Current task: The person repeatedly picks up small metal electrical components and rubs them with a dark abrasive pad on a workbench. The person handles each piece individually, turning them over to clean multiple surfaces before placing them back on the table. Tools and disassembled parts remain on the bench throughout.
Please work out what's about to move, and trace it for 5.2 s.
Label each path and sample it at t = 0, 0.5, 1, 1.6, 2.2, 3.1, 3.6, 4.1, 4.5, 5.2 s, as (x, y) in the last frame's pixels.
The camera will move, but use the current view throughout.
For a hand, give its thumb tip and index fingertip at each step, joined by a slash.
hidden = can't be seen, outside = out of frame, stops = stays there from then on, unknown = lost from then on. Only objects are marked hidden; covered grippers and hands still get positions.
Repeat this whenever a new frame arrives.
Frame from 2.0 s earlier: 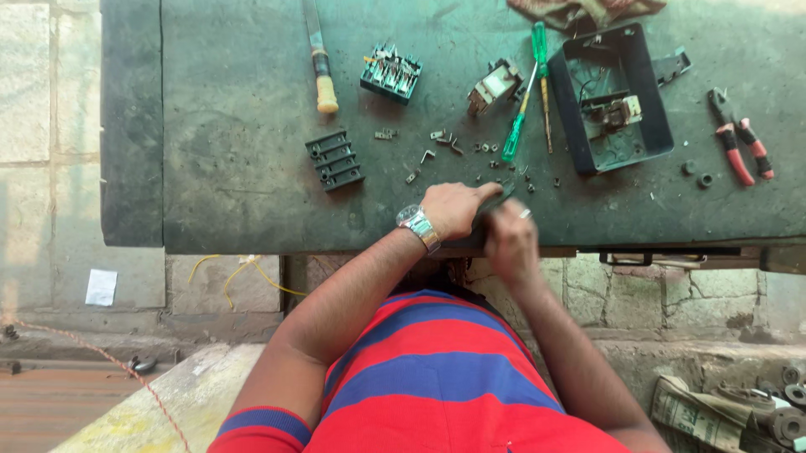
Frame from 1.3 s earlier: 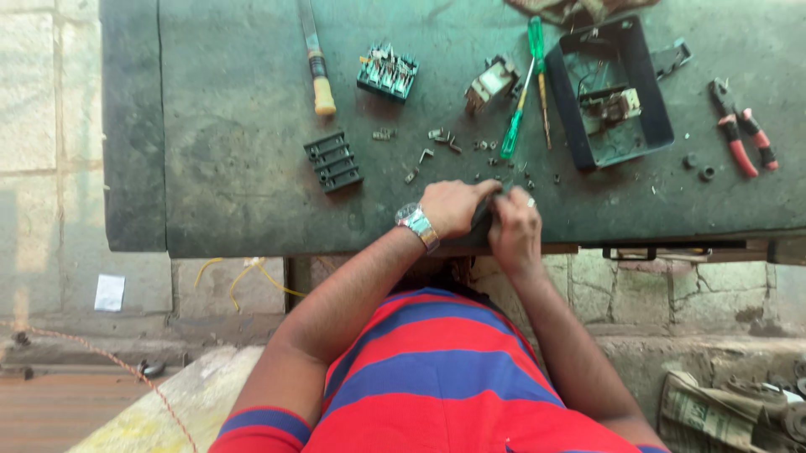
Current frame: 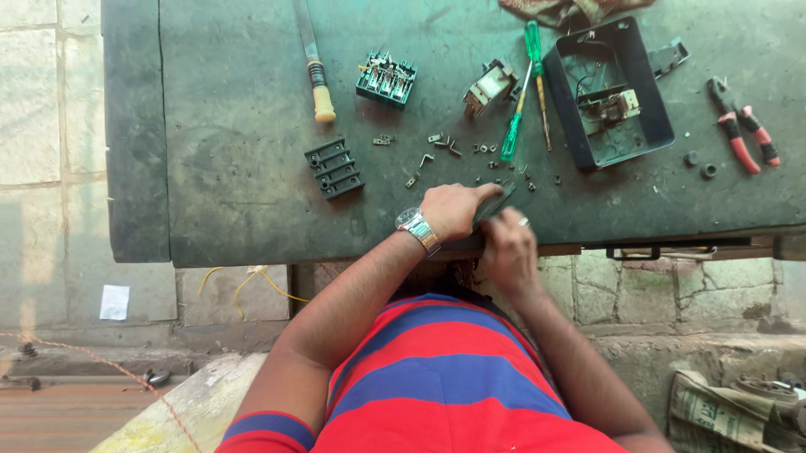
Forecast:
small metal contact: hidden hidden hidden hidden (518, 242) (525, 285) (527, 271) (445, 188) (380, 130) (377, 133)
left hand: (469, 220)/(499, 189) (471, 216)/(501, 189) (474, 215)/(499, 191) (474, 221)/(497, 187) (465, 218)/(499, 188) (464, 220)/(498, 189) (462, 219)/(497, 188) (463, 214)/(480, 199) (464, 217)/(471, 208) (461, 214)/(486, 190)
right hand: (495, 219)/(489, 213) (497, 221)/(490, 214) (499, 223)/(493, 213) (481, 233)/(480, 225) (543, 254)/(541, 242) (562, 308)/(581, 302) (567, 285)/(574, 281) (462, 198)/(470, 199) (382, 133)/(383, 130) (417, 172)/(405, 165)

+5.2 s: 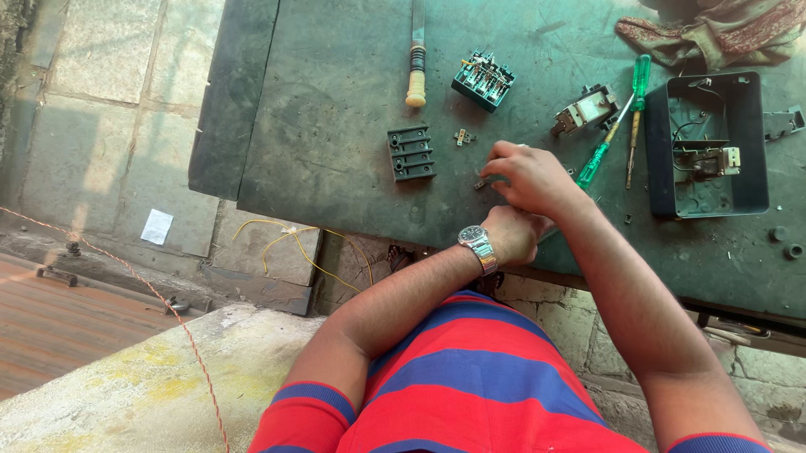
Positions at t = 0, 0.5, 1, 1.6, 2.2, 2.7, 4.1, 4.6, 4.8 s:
small metal contact: (480, 184) (508, 182) (540, 181) (552, 239) (549, 238) hidden hidden hidden hidden
left hand: (526, 238)/(557, 221) (528, 244)/(536, 237) (533, 246)/(554, 225) (535, 246)/(566, 223) stops
right hand: (497, 187)/(487, 176) (491, 189)/(492, 182) (551, 179)/(547, 175) (559, 250)/(562, 239) (556, 246)/(559, 240) (553, 246)/(554, 238) (544, 252)/(544, 241) (554, 247)/(553, 240) (554, 243)/(557, 242)

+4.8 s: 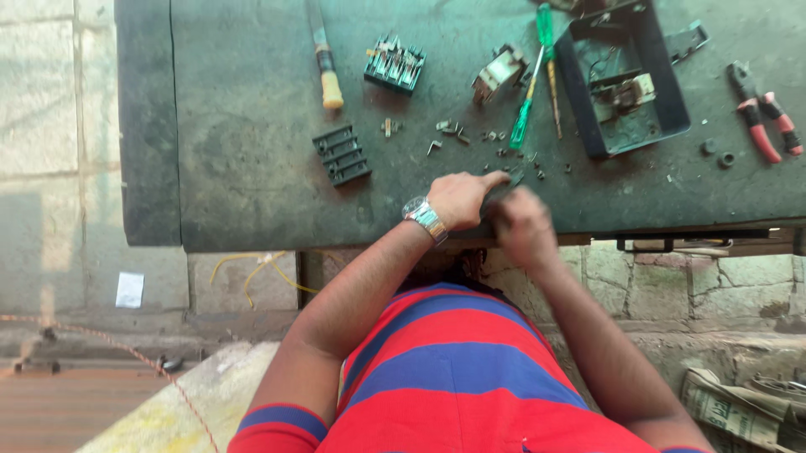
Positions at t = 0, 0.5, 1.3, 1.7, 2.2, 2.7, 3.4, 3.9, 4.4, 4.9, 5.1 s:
small metal contact: hidden hidden hidden hidden hidden hidden hidden hidden hidden (442, 141) (425, 144)
left hand: (475, 210)/(508, 177) (477, 207)/(504, 177) (473, 206)/(507, 173) (476, 205)/(505, 175) (479, 206)/(507, 176) (480, 209)/(510, 172) (474, 205)/(505, 176) (481, 213)/(508, 172) (473, 204)/(506, 174) (478, 214)/(480, 205) (476, 210)/(484, 194)
right hand: (497, 204)/(500, 201) (501, 204)/(501, 199) (499, 206)/(498, 197) (498, 205)/(499, 198) (497, 205)/(498, 198) (497, 209)/(495, 200) (498, 208)/(497, 200) (497, 204)/(495, 199) (499, 202)/(500, 196) (454, 155)/(453, 146) (393, 157)/(392, 150)

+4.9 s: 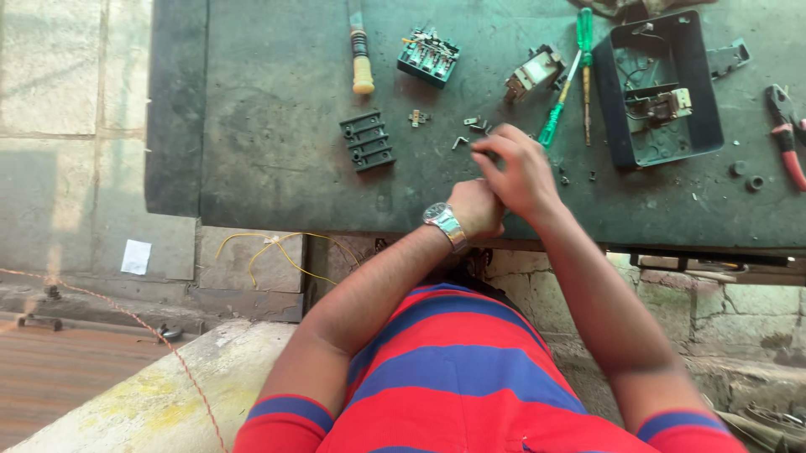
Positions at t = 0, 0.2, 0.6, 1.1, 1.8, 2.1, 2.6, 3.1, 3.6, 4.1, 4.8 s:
small metal contact: (467, 145) (449, 147) (416, 150) stops
small L-shaped metal contact: (458, 142) (458, 142) (458, 142) (479, 134) (526, 191) (522, 201) (518, 201) (516, 208) (526, 197) hidden hidden
left hand: (494, 221)/(496, 212) (493, 216)/(501, 201) (488, 225)/(521, 184) (491, 219)/(523, 183) (490, 223)/(523, 184) (496, 225)/(524, 187) (498, 220)/(532, 184) (500, 215)/(530, 194) (498, 211)/(527, 189) stops
right hand: (478, 160)/(479, 151) (416, 156)/(416, 150) (456, 133)/(443, 123) (484, 132)/(485, 124) (530, 200)/(529, 191) (522, 204)/(528, 194) (520, 207)/(528, 202) (517, 208)/(525, 207) (517, 205)/(526, 204) (511, 209)/(517, 207) (516, 209)/(522, 210)

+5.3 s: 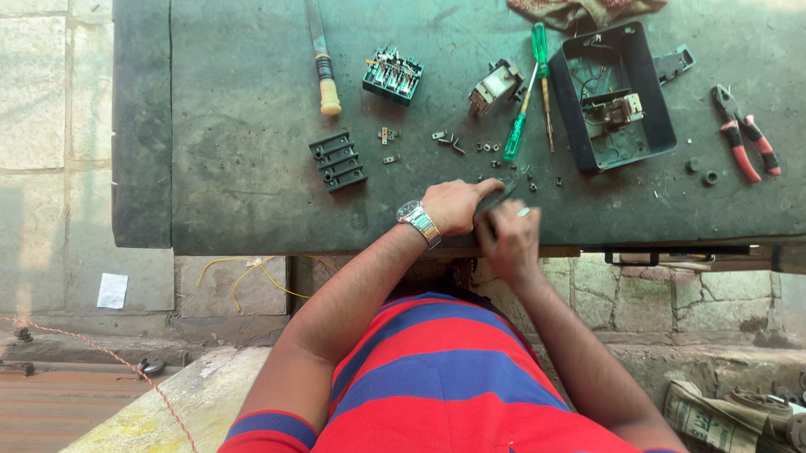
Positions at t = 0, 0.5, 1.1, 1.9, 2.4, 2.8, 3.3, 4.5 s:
small L-shaped metal contact: hidden (500, 189) (499, 201) (494, 204) (489, 206) (485, 206) hidden hidden

